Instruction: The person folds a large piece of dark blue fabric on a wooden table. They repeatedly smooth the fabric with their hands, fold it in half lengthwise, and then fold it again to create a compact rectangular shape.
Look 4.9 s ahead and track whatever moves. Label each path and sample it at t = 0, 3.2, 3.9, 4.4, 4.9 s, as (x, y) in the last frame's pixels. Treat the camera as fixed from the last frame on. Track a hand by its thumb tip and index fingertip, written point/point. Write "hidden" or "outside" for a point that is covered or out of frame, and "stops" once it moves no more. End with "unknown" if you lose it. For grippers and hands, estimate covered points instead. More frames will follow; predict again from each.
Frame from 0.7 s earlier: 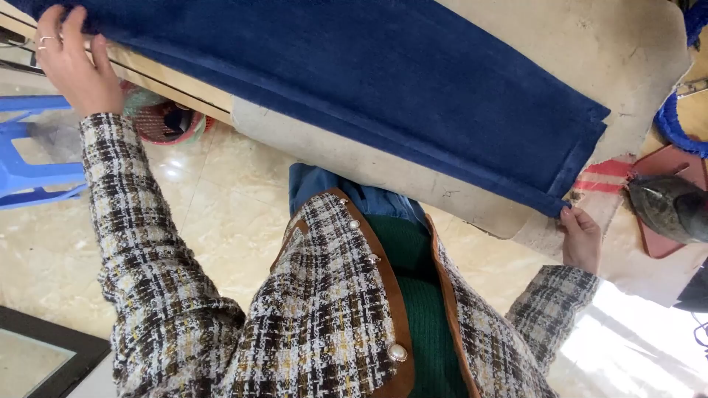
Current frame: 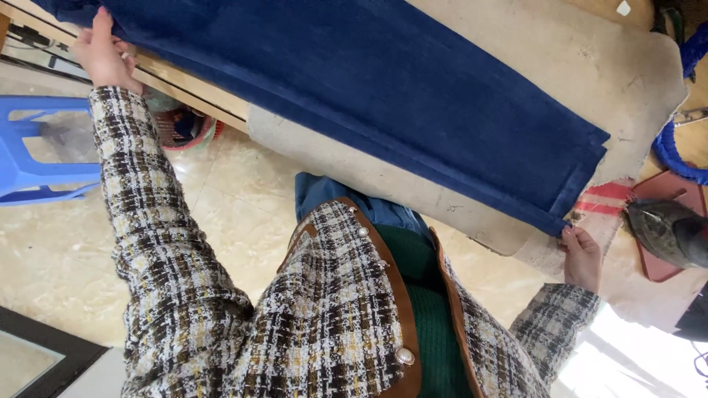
dark blue trousers: (315, 66) (332, 53) stops
right hand: (567, 226)/(563, 226) (570, 203)/(579, 205) (572, 203)/(584, 203) (577, 205)/(586, 206) (579, 206)/(585, 207)

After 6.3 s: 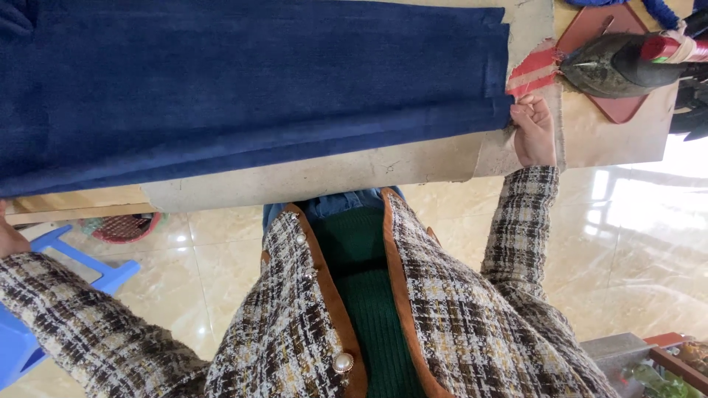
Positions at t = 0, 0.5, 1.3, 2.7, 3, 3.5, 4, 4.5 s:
dark blue trousers: (199, 88) (201, 99) (187, 123) (208, 92) (121, 83) (121, 83) (24, 74) outside
right hand: (511, 103)/(524, 97) (521, 121)/(523, 117) (495, 112)/(493, 110) (489, 124)/(495, 125) (512, 125)/(521, 127) outside outside outside

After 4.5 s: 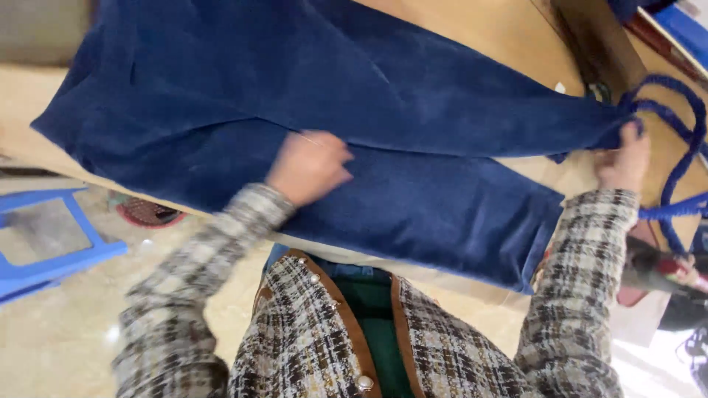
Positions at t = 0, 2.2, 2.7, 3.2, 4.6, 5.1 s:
dark blue trousers: (288, 99) (277, 69) (293, 82) (279, 149) (265, 176) (259, 164)
right hand: (627, 119)/(633, 120) (683, 100)/(680, 88) (563, 191)/(557, 170) (523, 218)/(522, 221) (567, 170)/(568, 161) (563, 184)/(570, 181)

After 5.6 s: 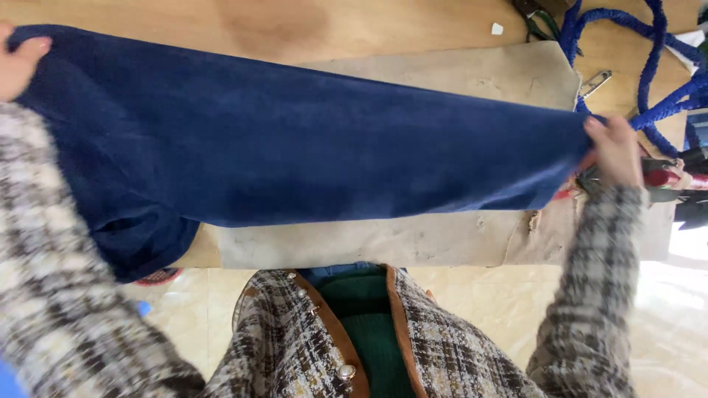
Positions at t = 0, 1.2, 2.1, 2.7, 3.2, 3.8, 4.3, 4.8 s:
dark blue trousers: (249, 144) (267, 140) (277, 124) (284, 123) stops
left hand: (67, 12)/(39, 10) (187, 57)/(180, 37) (124, 205)/(127, 200) (285, 210)/(274, 180) (323, 182)/(311, 151) (390, 144)/(398, 112) (485, 152)/(506, 121) (486, 153)/(500, 122)
right hand: (586, 119)/(586, 120) (526, 111)/(537, 104) (514, 184)/(521, 197) (505, 210)/(511, 219) (462, 182)/(482, 160) (547, 91)/(529, 110) (511, 120)/(517, 122) (516, 114)/(522, 117)

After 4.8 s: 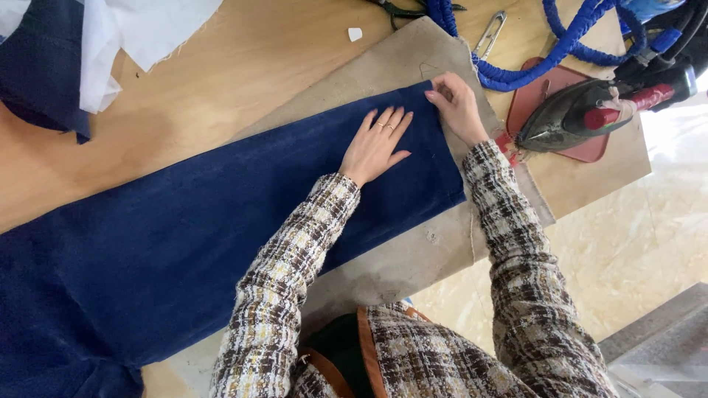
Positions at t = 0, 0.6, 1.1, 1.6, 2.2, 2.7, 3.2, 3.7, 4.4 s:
dark blue trousers: (183, 243) (183, 243) (183, 243) (183, 243) (183, 243) (183, 243) (183, 243) (183, 243) (168, 239)
left hand: (412, 151)/(411, 112) (413, 148)/(407, 101) (402, 135)/(399, 96) (265, 244)/(244, 215) (173, 321)/(137, 314) (162, 352)/(129, 349) (167, 359)/(136, 356) (135, 331)/(122, 323) (143, 331)/(143, 330)
right hand: (426, 91)/(433, 93) (424, 84)/(432, 83) (385, 228)/(393, 194) (441, 201)/(458, 168) (438, 191)/(446, 159) (452, 219)/(471, 195) (370, 244)/(373, 216) (365, 239)/(364, 211) (367, 240)/(366, 211)

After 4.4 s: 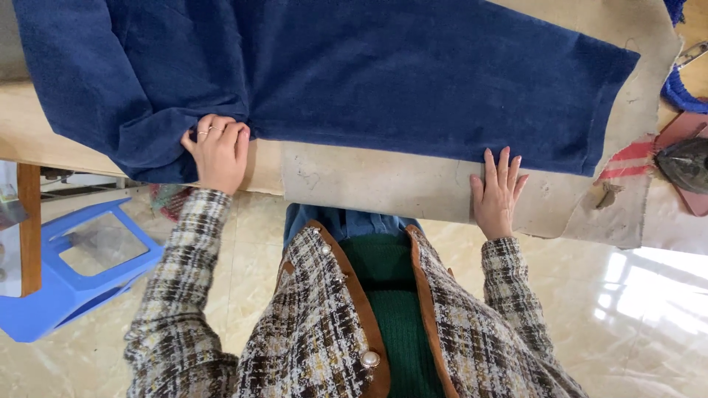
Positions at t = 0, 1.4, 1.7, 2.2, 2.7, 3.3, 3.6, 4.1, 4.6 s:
dark blue trousers: (315, 66) (284, 51) (284, 51) (278, 85) (291, 79) stops
left hand: (244, 131)/(243, 131) (236, 4)/outside outside outside outside (293, 16)/outside (304, 62)/(283, 17) (340, 119)/(327, 80) (299, 121)/(282, 87)
right hand: (473, 177)/(488, 151) (531, 119)/(550, 98) (531, 123)/(551, 101) (531, 123)/(553, 99) (530, 126)/(552, 102) (573, 81)/(599, 57) (606, 151)/(636, 136) (541, 186)/(577, 178) (563, 174)/(594, 159)

